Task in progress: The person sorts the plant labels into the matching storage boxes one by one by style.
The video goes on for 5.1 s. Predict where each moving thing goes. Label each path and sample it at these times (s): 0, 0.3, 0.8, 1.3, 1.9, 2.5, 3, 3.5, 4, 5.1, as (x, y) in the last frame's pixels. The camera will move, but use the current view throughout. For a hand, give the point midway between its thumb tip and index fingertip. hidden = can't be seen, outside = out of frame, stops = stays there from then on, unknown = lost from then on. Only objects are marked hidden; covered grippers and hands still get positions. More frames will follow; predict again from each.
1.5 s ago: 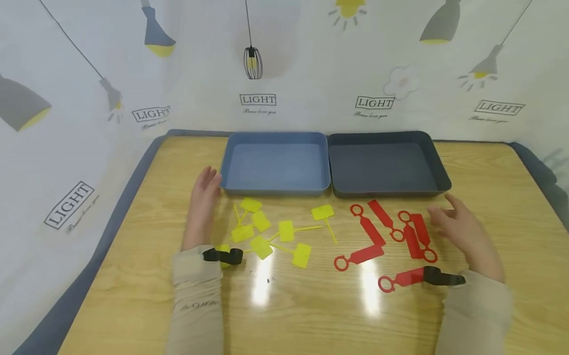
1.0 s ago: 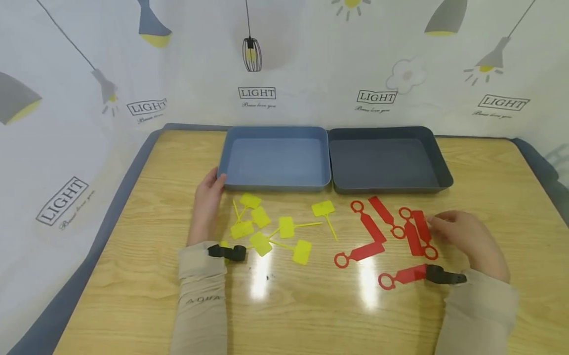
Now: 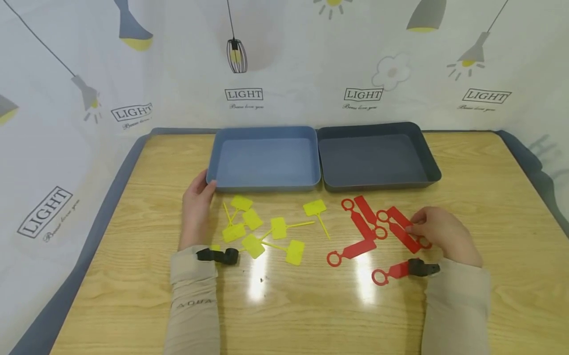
red ring-top plant label: (408, 225) (411, 223) (410, 220) (411, 221) (419, 213) (434, 181) (399, 153) (375, 148) (354, 154) (333, 162)
right hand: (402, 227) (405, 222) (405, 221) (404, 225) (410, 212) (431, 183) (397, 160) (371, 147) (350, 155) (325, 172)

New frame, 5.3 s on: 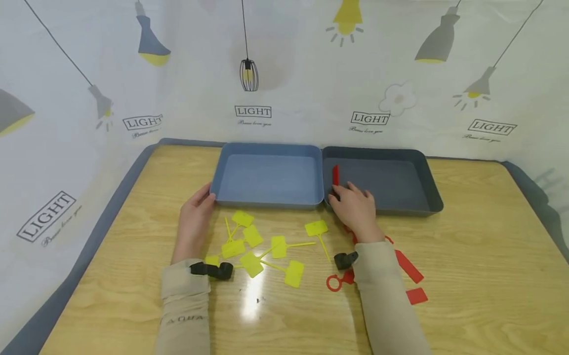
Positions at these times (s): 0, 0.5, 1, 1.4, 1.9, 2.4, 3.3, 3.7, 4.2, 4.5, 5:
right hand: (328, 191) (327, 191) (328, 189) (329, 187) (338, 174) (359, 175) (376, 211) (382, 230) (381, 236) stops

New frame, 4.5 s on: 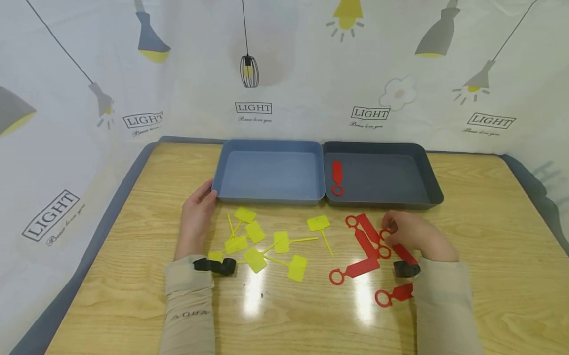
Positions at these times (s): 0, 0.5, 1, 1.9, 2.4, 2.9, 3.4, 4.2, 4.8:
red ring-top plant label: (399, 249) (399, 249) (402, 247) (391, 234) (385, 197) (392, 170) (394, 171) (380, 176) (373, 178)
right hand: (382, 232) (383, 231) (383, 230) (392, 206) (402, 185) (409, 170) (396, 177) (373, 196) (368, 201)

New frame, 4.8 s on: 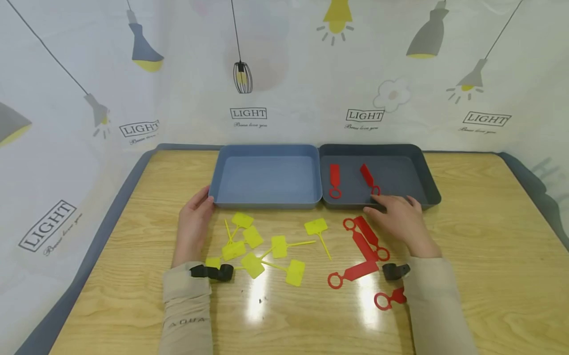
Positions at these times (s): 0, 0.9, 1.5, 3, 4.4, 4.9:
red ring-top plant label: (371, 237) (371, 237) (371, 237) (369, 237) (360, 235) (358, 230)
right hand: (365, 203) (364, 205) (364, 205) (363, 227) (359, 231) (356, 229)

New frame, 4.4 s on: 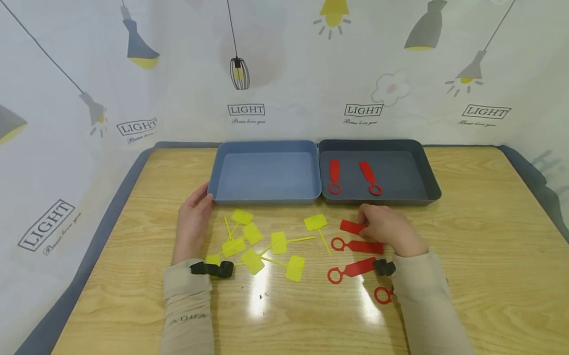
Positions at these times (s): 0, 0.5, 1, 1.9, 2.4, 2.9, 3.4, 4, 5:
red ring-top plant label: (359, 231) (357, 226) (362, 213) (373, 157) (358, 168) (350, 180) (346, 184) stops
right hand: (358, 226) (355, 225) (354, 207) (367, 154) (354, 165) (344, 179) (340, 186) (338, 188) (349, 184)

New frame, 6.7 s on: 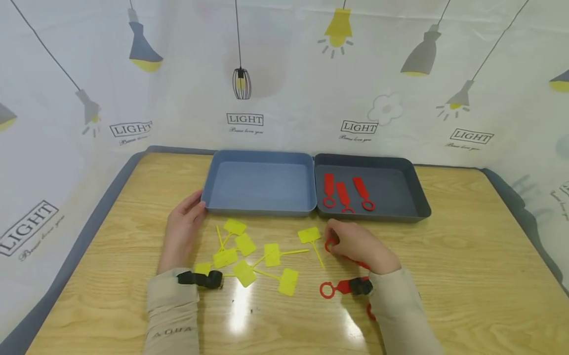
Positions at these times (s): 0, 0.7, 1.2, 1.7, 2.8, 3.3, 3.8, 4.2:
red ring-top plant label: (348, 254) (350, 250) (355, 246) (354, 245) (345, 235) (351, 210) (380, 182) (390, 190)
right hand: (328, 242) (337, 230) (348, 224) (347, 224) (351, 216) (368, 194) (391, 184) (396, 192)

